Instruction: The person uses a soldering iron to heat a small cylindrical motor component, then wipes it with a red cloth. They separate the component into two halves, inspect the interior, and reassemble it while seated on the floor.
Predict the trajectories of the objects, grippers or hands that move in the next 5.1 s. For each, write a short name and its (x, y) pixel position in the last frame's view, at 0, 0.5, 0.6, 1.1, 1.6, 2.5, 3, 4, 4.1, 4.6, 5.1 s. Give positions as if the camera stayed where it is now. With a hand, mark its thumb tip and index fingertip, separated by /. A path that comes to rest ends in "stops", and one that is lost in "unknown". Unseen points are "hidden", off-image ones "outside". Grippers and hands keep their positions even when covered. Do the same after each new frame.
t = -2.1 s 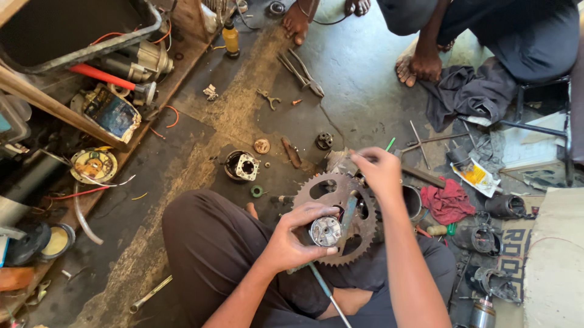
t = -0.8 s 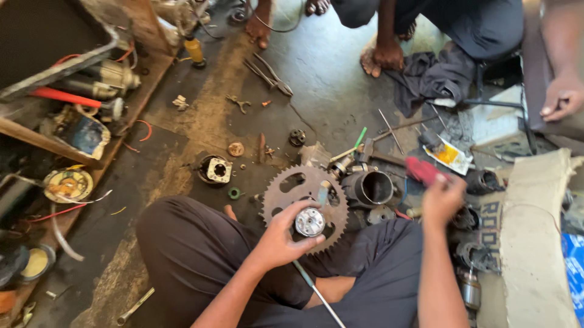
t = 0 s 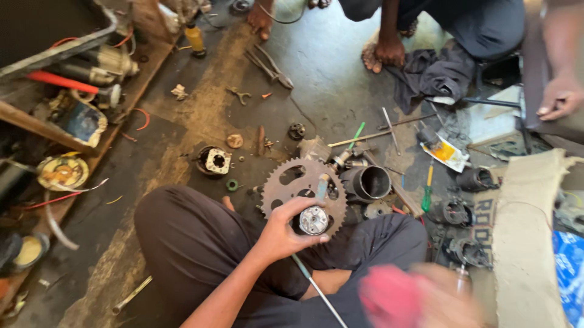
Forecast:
red cloth: (392, 295) (365, 294) (363, 296) (356, 290) (364, 297) (360, 272) (374, 277) (369, 276) (357, 282) (377, 288) (365, 275)
left hand: (326, 239)/(320, 204) (325, 225)/(319, 211) (324, 226)/(318, 211) (325, 230)/(319, 210) (324, 231)/(320, 208) (326, 237)/(326, 211) (329, 231)/(326, 213) (328, 237)/(326, 216) (326, 237)/(325, 214) (335, 235)/(327, 215) (331, 229)/(322, 214)
right hand: (436, 269)/(428, 264) (320, 259)/(327, 238) (319, 254)/(325, 236) (334, 266)/(350, 248) (321, 257)/(323, 255) (354, 267)/(361, 261) (321, 254)/(334, 223) (351, 283)/(362, 270) (361, 298)/(371, 284) (327, 255)/(345, 238) (312, 247)/(322, 235)

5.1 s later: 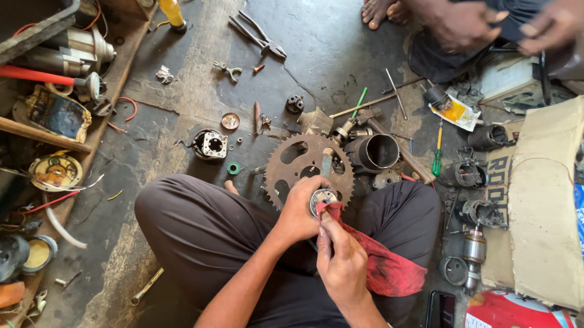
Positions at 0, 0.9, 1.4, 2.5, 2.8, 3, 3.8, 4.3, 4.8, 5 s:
red cloth: (381, 261) (388, 267) (388, 266) (392, 268) stops
right hand: (321, 231)/(330, 218) (356, 247)/(377, 230) (323, 238)/(330, 203) (326, 236)/(333, 197) (326, 241)/(332, 202) (327, 247)/(333, 207) (329, 247)/(331, 210) (330, 243)/(332, 207) (333, 246)/(333, 210) (340, 250)/(338, 214)

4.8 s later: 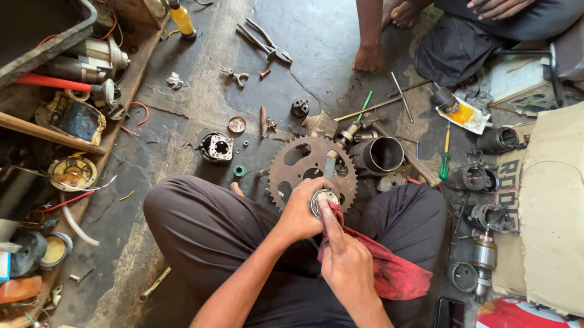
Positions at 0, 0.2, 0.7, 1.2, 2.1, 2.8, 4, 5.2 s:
red cloth: (388, 268) (389, 266) (392, 267) (399, 268) (390, 263) (385, 262) (379, 247) (373, 245)
right hand: (331, 245)/(330, 209) (338, 249)/(335, 213) (340, 252)/(340, 215) (343, 249)/(342, 213) (345, 248)/(340, 214) (336, 250)/(330, 213) (355, 217)/(375, 188) (343, 217)/(365, 190)

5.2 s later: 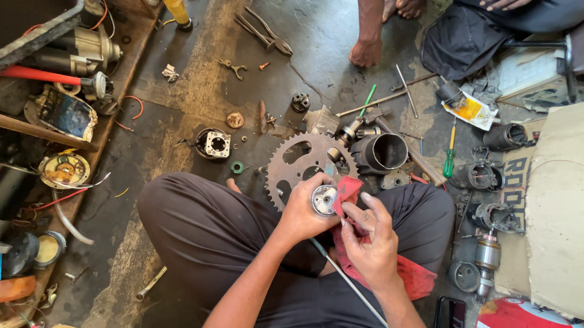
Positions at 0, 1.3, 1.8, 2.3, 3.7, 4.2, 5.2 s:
silver cylindrical motor component: (326, 200) (323, 208) (321, 208) (321, 206) (320, 203) (317, 203) (374, 237)
left hand: (344, 215)/(333, 189) (335, 217)/(329, 191) (335, 218)/(327, 194) (335, 214)/(327, 190) (334, 212)/(326, 190) (336, 211)/(325, 186) (395, 266)/(388, 226)
right hand: (344, 222)/(369, 195) (342, 227)/(348, 210) (328, 224)/(332, 214) (332, 223)/(335, 217) (315, 208)/(328, 201) (322, 194)/(325, 188) (401, 251)/(401, 234)

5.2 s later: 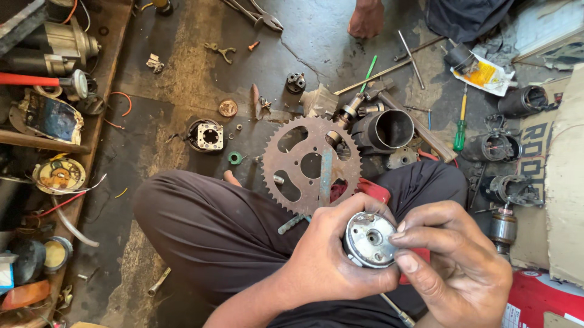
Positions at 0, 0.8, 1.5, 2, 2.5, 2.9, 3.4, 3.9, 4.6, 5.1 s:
silver cylindrical motor component: (372, 240) (312, 165) (313, 151) (314, 132) (311, 151) (316, 160) (311, 169) stops
red cloth: (383, 205) (380, 222) stops
black round end cap with holes: (296, 83) (296, 83) (296, 83) (297, 70) (420, 147) (442, 209) (448, 243) (352, 181) (340, 172) (347, 169)
left hand: (397, 273)/(388, 227) (335, 173)/(318, 152) (325, 159)/(321, 133) (323, 148)/(313, 97) (324, 165)/(315, 114) (331, 173)/(318, 125) (325, 181)/(313, 132) (322, 181)/(308, 131) (326, 181)/(312, 131) (326, 180)/(311, 129)
right hand: (404, 254)/(403, 235) (387, 199)/(393, 189) (355, 89)/(359, 79) (287, 54)/(295, 39) (448, 105)/(398, 104) (485, 200)/(423, 186) (470, 253)/(429, 215) (351, 185)/(365, 172) (364, 198)/(382, 164) (340, 190)/(349, 154)

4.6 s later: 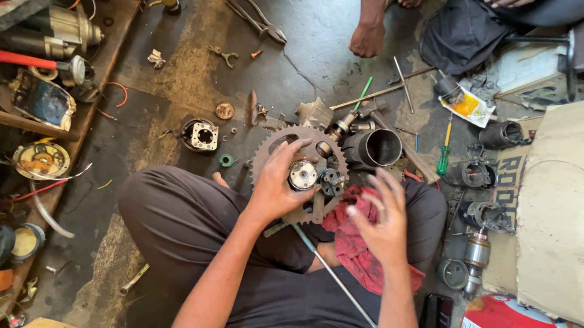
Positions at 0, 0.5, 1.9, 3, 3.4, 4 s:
silver cylindrical motor component: (303, 176) (304, 174) (299, 174) (344, 207) (397, 222) (358, 251)
black round end cap with holes: (331, 180) (338, 178) (345, 173) (321, 168) stops
left hand: (317, 188)/(308, 139) (318, 187)/(308, 138) (306, 193)/(301, 136) (362, 245)/(365, 168) (410, 253)/(426, 149) (384, 265)/(375, 200)
right hand: (352, 209)/(371, 177) (329, 199)/(341, 165) (333, 189)/(356, 164) (382, 216)/(383, 197) (438, 259)/(461, 236) (397, 261)/(409, 253)

